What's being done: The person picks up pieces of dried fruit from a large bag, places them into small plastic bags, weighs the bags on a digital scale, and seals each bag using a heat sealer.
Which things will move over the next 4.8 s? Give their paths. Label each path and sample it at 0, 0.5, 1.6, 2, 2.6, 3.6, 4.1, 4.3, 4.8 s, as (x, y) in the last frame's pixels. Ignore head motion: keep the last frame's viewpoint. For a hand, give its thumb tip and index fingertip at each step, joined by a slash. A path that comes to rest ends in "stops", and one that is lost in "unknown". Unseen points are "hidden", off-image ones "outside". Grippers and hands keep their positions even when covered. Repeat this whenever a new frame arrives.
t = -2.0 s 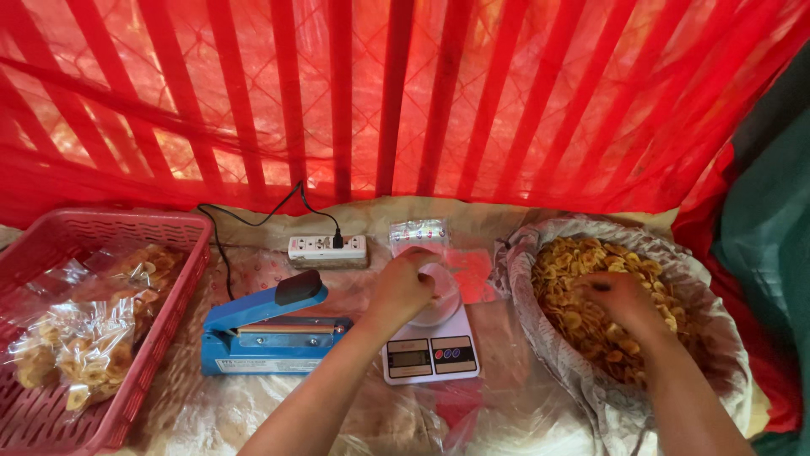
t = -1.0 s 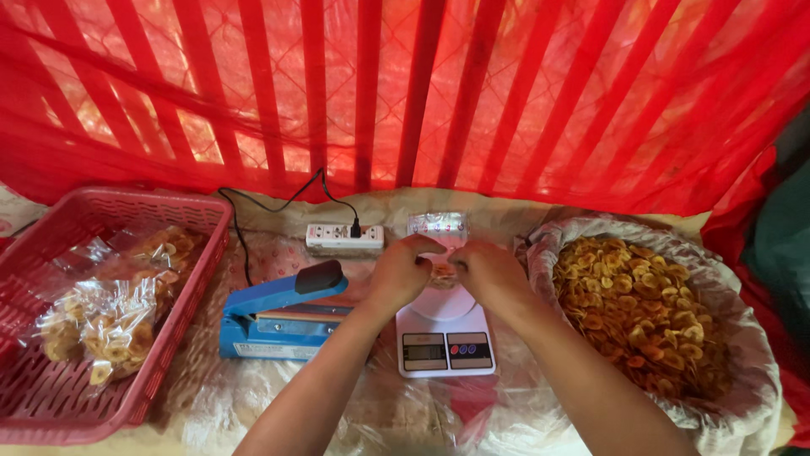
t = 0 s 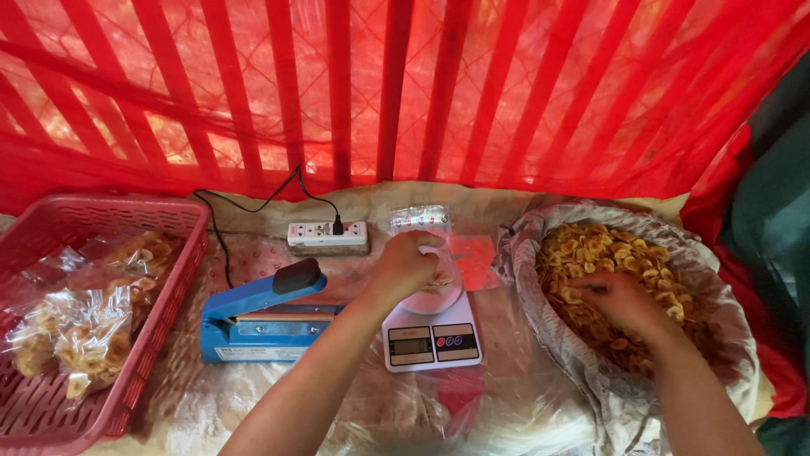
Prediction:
small clear plastic bag of banana chips: (439, 272) (434, 276) (441, 272) (434, 258) (420, 270) (418, 269) (430, 273) (436, 267) (440, 277)
pinch of dried banana chips: (573, 294) (504, 259) hidden hidden hidden hidden hidden hidden hidden
pinch of dried banana chips: hidden hidden hidden hidden hidden hidden (598, 312) (579, 290) hidden
left hand: (428, 257)/(439, 242) (434, 269)/(445, 248) (418, 255)/(435, 244) (424, 257)/(437, 242) (386, 298)/(407, 279) (426, 303)/(430, 280) (419, 256)/(425, 245) (425, 254)/(433, 239) (426, 264)/(433, 245)
right hand: (577, 291)/(573, 285) (515, 262)/(508, 250) (456, 269)/(454, 260) (457, 271)/(448, 261) (512, 293)/(508, 279) (586, 319)/(581, 307) (598, 313)/(591, 308) (584, 288)/(579, 279) (459, 258)/(451, 240)

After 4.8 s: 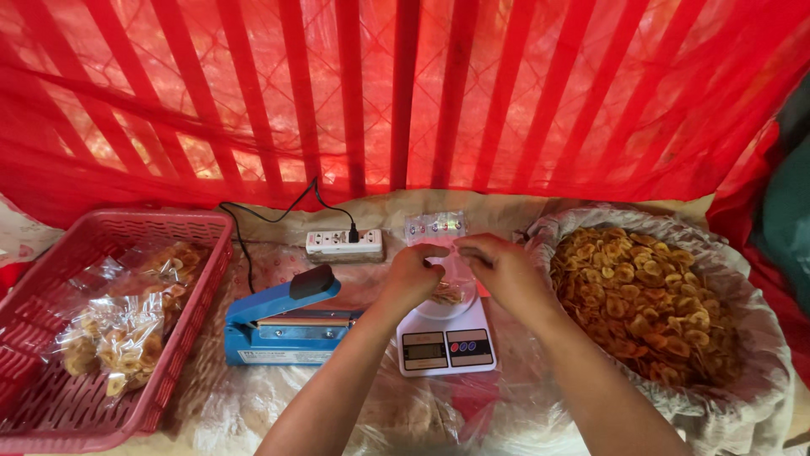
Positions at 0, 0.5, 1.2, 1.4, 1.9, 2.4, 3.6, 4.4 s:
small clear plastic bag of banana chips: (451, 281) (454, 255) (442, 282) (442, 283) (440, 285) (442, 284) stops
left hand: (438, 269)/(445, 249) (443, 257)/(451, 235) (412, 302)/(430, 286) (408, 306)/(428, 288) (407, 313)/(426, 298) (404, 311)/(421, 294) (407, 305)/(422, 290) (419, 317)/(434, 298)
right hand: (469, 262)/(460, 244) (583, 276)/(582, 265) (651, 333)/(649, 328) (637, 337)/(634, 329) (618, 326)/(615, 315) (608, 320)/(603, 314) (464, 301)/(461, 288) (488, 337)/(459, 305)

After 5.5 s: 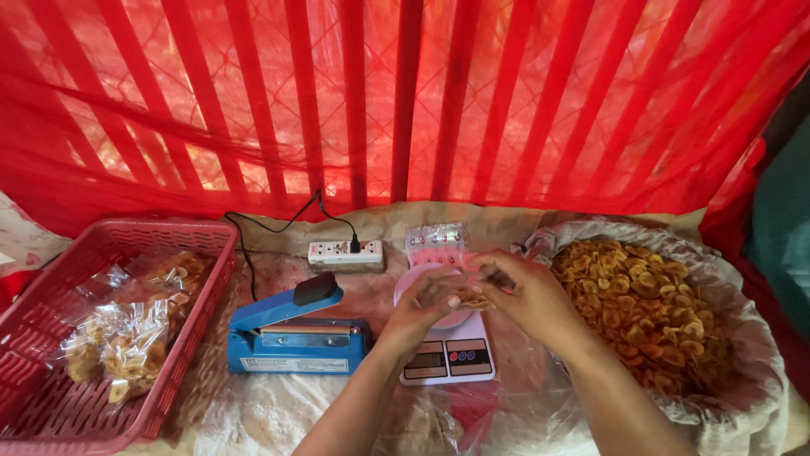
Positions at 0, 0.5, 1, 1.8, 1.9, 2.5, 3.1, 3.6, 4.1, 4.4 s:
small clear plastic bag of banana chips: (467, 294) (449, 287) (452, 288) (470, 298) (473, 299) (463, 303) (446, 299) (442, 293) (449, 300) (448, 302)
left hand: (454, 298)/(453, 270) (434, 272)/(440, 273) (429, 278)/(436, 271) (452, 298)/(457, 294) (447, 296)/(454, 295) (439, 291)/(445, 291) (420, 281)/(430, 284) (412, 279)/(420, 280) (424, 284)/(430, 284) (424, 284)/(428, 284)
right hand: (479, 287)/(475, 264) (475, 279)/(471, 266) (476, 278)/(472, 273) (489, 270)/(481, 264) (493, 269)/(484, 260) (476, 274)/(458, 258) (469, 299)/(465, 294) (475, 305)/(472, 305) (472, 290)/(468, 283) (475, 288)/(469, 280)

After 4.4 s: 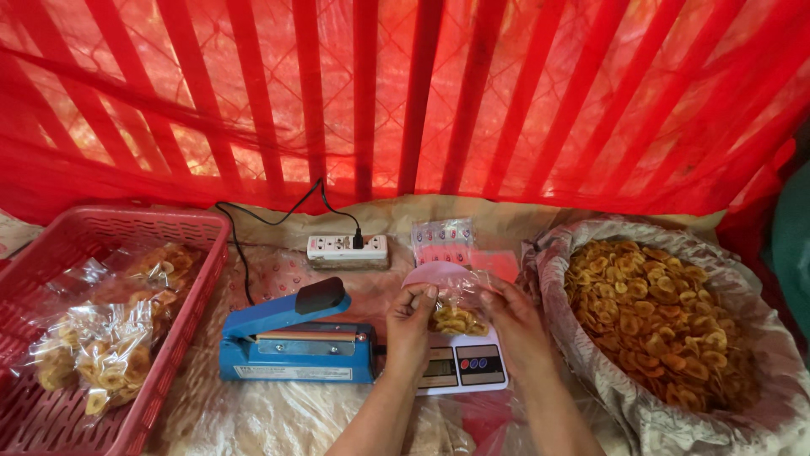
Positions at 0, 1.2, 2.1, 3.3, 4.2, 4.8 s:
small clear plastic bag of banana chips: (457, 310) (473, 330) (456, 321) (304, 339) (305, 331) (313, 330)
left hand: (432, 291)/(436, 291) (459, 310)/(457, 305) (434, 286)/(447, 297) (284, 373)/(299, 357) (290, 353)/(306, 353) (294, 352)/(310, 351)
right hand: (486, 296)/(479, 287) (487, 307)/(478, 302) (490, 300)/(482, 289) (327, 337)/(312, 324) (348, 354)/(330, 352) (359, 361)/(344, 346)

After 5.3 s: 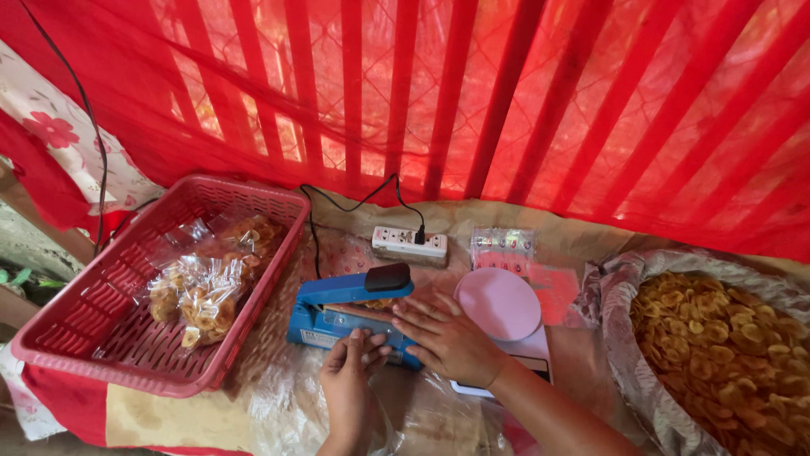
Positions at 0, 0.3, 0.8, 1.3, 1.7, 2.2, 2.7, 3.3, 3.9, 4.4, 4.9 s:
left hand: (354, 336)/(368, 336) (355, 336)/(370, 336) (354, 336)/(368, 336) (353, 335)/(367, 337) (351, 333)/(367, 336) (367, 329)/(380, 342) (366, 330)/(378, 340) (366, 327)/(377, 339) (366, 333)/(379, 343) (371, 316)/(375, 335) (374, 330)/(385, 343)
right hand: (410, 351)/(396, 318) (444, 293)/(437, 257) (405, 314)/(392, 288) (409, 326)/(397, 303) (410, 322)/(401, 304) (414, 324)/(403, 305) (420, 325)/(402, 303) (422, 327)/(402, 303) (412, 328)/(401, 308) (391, 298)/(382, 279) (394, 298)/(383, 268)

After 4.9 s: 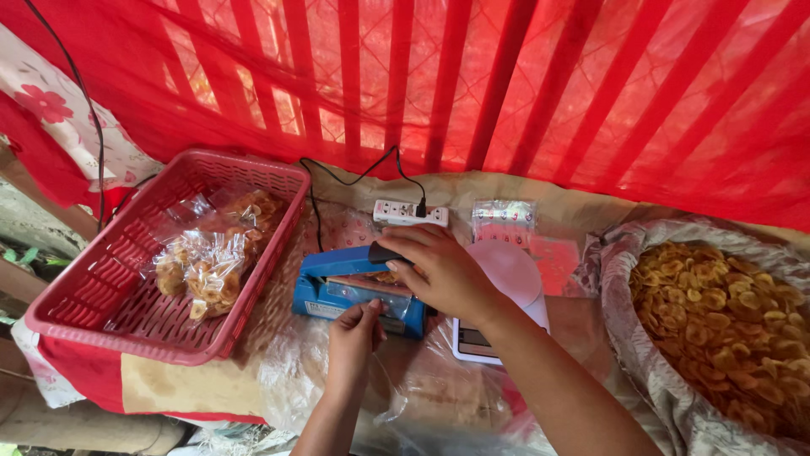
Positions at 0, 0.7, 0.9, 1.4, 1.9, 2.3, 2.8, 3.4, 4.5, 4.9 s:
left hand: (374, 299)/(386, 312) (378, 308)/(389, 318) (376, 309)/(386, 319) (370, 298)/(381, 307) (371, 300)/(385, 308) (372, 306)/(385, 311) (366, 304)/(374, 307) (366, 299)/(372, 301) stops
right hand: (393, 265)/(382, 236) (397, 271)/(393, 244) (396, 264)/(390, 244) (425, 252)/(411, 218) (415, 275)/(410, 235) (383, 275)/(382, 264) (384, 276)/(386, 264) (402, 267)/(390, 246) (410, 294)/(401, 274) (411, 290)/(404, 272)

